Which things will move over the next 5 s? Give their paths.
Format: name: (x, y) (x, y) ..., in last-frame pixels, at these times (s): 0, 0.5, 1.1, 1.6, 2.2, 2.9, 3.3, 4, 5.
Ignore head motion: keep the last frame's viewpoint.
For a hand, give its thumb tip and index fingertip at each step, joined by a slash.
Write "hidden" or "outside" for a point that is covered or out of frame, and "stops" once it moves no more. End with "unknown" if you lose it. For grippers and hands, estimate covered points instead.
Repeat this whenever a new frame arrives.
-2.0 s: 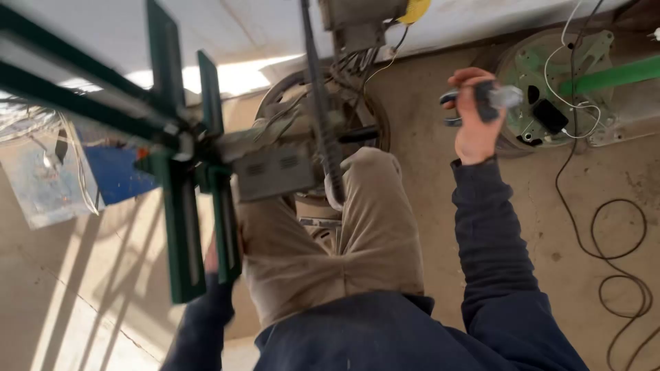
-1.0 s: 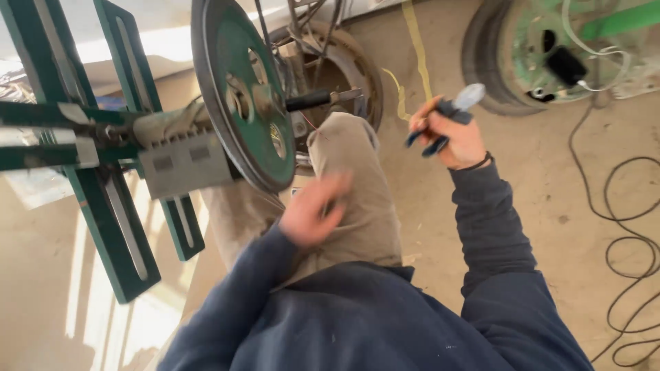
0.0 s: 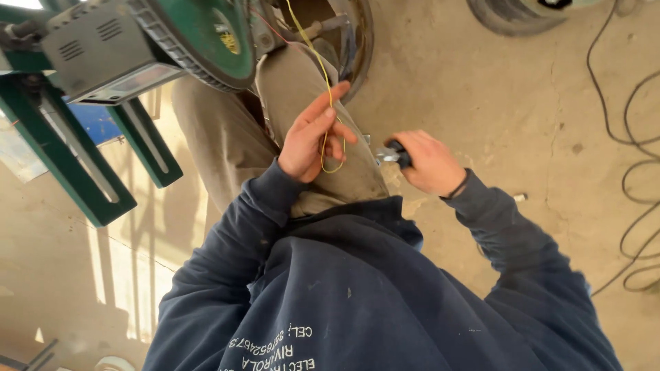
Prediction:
dark-handled cutting pliers: (398, 155) (365, 155) (375, 122) (379, 117) (394, 111) (416, 168) (425, 138) (441, 95) hidden
long yellow wire: (325, 77) (329, 84) (350, 85) (364, 71) (367, 58) (383, 59) (378, 69) (395, 36) hidden
short yellow wire piece: hidden hidden hidden hidden hidden hidden hidden (377, 182) (300, 160)
left hand: (330, 109)/(346, 88) (328, 92)/(341, 69) (324, 116)/(346, 95) (308, 144)/(316, 150) (267, 140)/(283, 126) (401, 86)/(407, 109) (400, 125)/(405, 144) (377, 191)/(384, 184) (303, 171)/(302, 168)
right hand: (406, 163)/(391, 138) (374, 149)/(362, 130) (379, 144)/(364, 135) (382, 137)/(369, 129) (391, 134)/(380, 123) (411, 179)/(413, 167) (426, 156)/(409, 135) (441, 113)/(435, 93) unknown

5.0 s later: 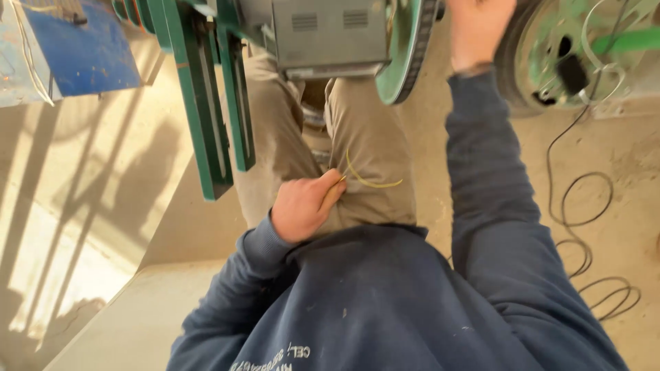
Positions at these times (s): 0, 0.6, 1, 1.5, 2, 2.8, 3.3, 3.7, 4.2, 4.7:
short yellow wire piece: (341, 178) (363, 203) (358, 195) (358, 195) (357, 195) (357, 202) (357, 354) (249, 295) (164, 248) (221, 233)
left hand: (343, 190)/(338, 185) (367, 214)/(365, 205) (354, 192)/(352, 203) (352, 190)/(351, 200) (350, 190)/(352, 195) (343, 208)/(351, 201) (270, 315)/(264, 328) outside (149, 222)/(146, 217) (145, 246)/(134, 252)

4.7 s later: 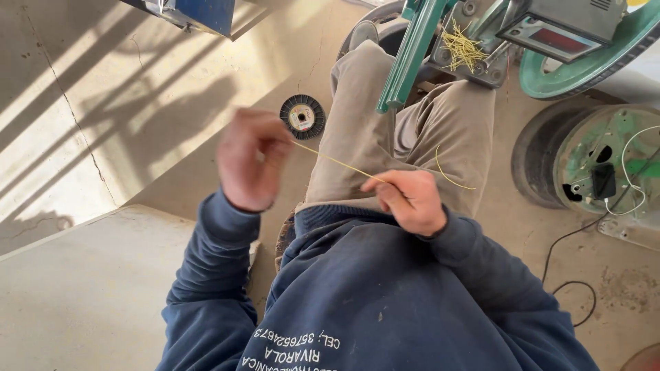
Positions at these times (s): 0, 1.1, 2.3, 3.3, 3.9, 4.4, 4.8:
short yellow wire piece: (340, 163) outside outside outside outside outside outside
left hand: (285, 136)/(282, 135) (356, 25)/(360, 25) outside/(388, 3) outside outside outside outside
right hand: (377, 186)/(369, 184) outside outside outside outside outside outside

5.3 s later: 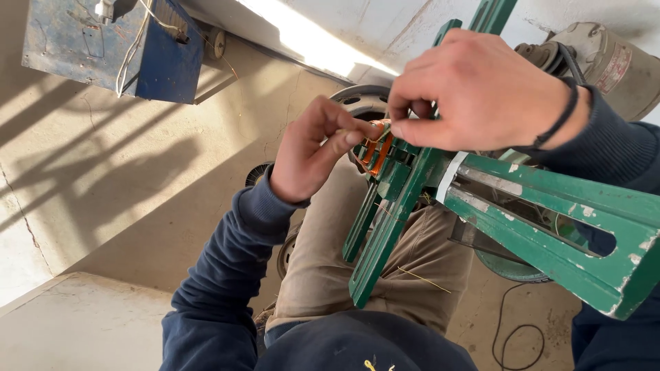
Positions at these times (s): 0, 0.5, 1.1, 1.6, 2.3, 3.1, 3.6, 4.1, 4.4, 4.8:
short yellow wire piece: (379, 134) (372, 142) (363, 151) (374, 146) (379, 144) (379, 144) (379, 144) (379, 144) (379, 144) hidden
short yellow wire piece: (369, 365) (369, 365) (369, 365) (369, 365) (369, 365) (362, 221) (358, 140) (365, 142) (368, 142) (367, 134)
green coil winding frame with copper coils: (415, 170) (415, 170) (415, 170) (415, 170) (415, 170) (430, 161) (419, 159) stops
left hand: (356, 139)/(350, 131) (376, 146)/(373, 130) (356, 151)/(358, 142) (363, 147)/(372, 153) (363, 176)/(371, 174) outside (351, 149)/(351, 148) (363, 151)/(361, 152) (364, 149)/(362, 150) (354, 142)/(350, 142)
right hand: (403, 129)/(408, 117) (379, 151)/(384, 126) (384, 159)/(381, 144) (388, 148)/(387, 138) (392, 119)/(404, 109) (418, 87)/(423, 45) (407, 92)/(406, 51) (410, 110)/(401, 83) (412, 108)/(404, 86) (414, 125)/(401, 108)

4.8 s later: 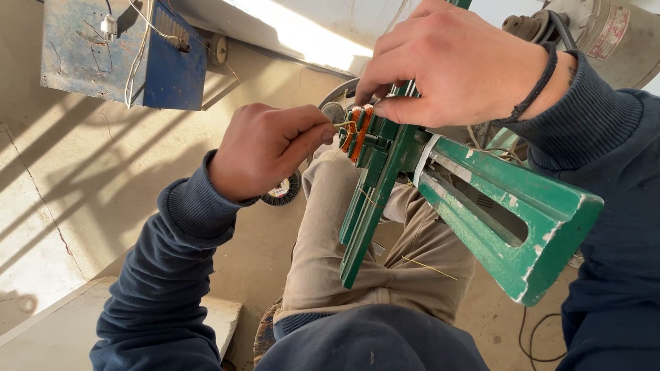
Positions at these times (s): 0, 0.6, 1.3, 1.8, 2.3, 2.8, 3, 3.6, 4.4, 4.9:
short yellow wire piece: (345, 126) (344, 144) (345, 142) (336, 141) (344, 141) (336, 136) (336, 137) (333, 142) (349, 153) (348, 151)
green coil winding frame with copper coils: (397, 146) (392, 149) (395, 157) (395, 157) (395, 157) (395, 157) (395, 157) (389, 169) (374, 170) (374, 170)
left hand: (328, 133)/(326, 135) (333, 150)/(323, 153) (312, 152)/(307, 160) (307, 161)/(299, 129) (335, 150)/(330, 143) (324, 127)/(316, 119) (262, 134)/(270, 157) (247, 134)/(295, 177) (264, 150)/(300, 185) (255, 144)/(293, 180)
right hand: (381, 110)/(368, 94) (378, 113)/(363, 104) (362, 138)/(368, 128) (359, 140)/(352, 131) (354, 129)/(341, 116) (361, 124)/(348, 110) (359, 117)/(350, 100) (361, 129)/(344, 101) (371, 162)/(353, 133) (367, 169)/(350, 135)

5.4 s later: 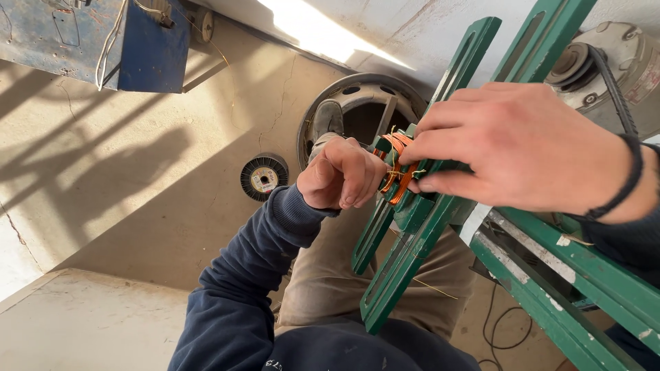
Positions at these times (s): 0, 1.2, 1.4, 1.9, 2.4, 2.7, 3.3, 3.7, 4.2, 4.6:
short yellow wire piece: (402, 174) (392, 170) (391, 171) (418, 172) (407, 170) (411, 163) (407, 167) (406, 162) (416, 168) (411, 165)
left hand: (316, 166)/(342, 200) (359, 198)/(360, 137) (369, 182)/(372, 142) (386, 188)/(394, 191) (406, 182)/(410, 170) (400, 181)/(406, 171) (396, 178)/(398, 167) (398, 178)/(405, 175) (400, 201)/(412, 200) (400, 175)/(394, 168)
right hand: (424, 192)/(410, 152) (436, 171)/(426, 156) (437, 175)/(425, 158) (447, 183)/(437, 170) (434, 182)/(425, 163) (436, 169)/(431, 155) (433, 190)/(439, 173) (431, 169)/(428, 147) (440, 157)/(449, 150) (446, 143)/(460, 141)

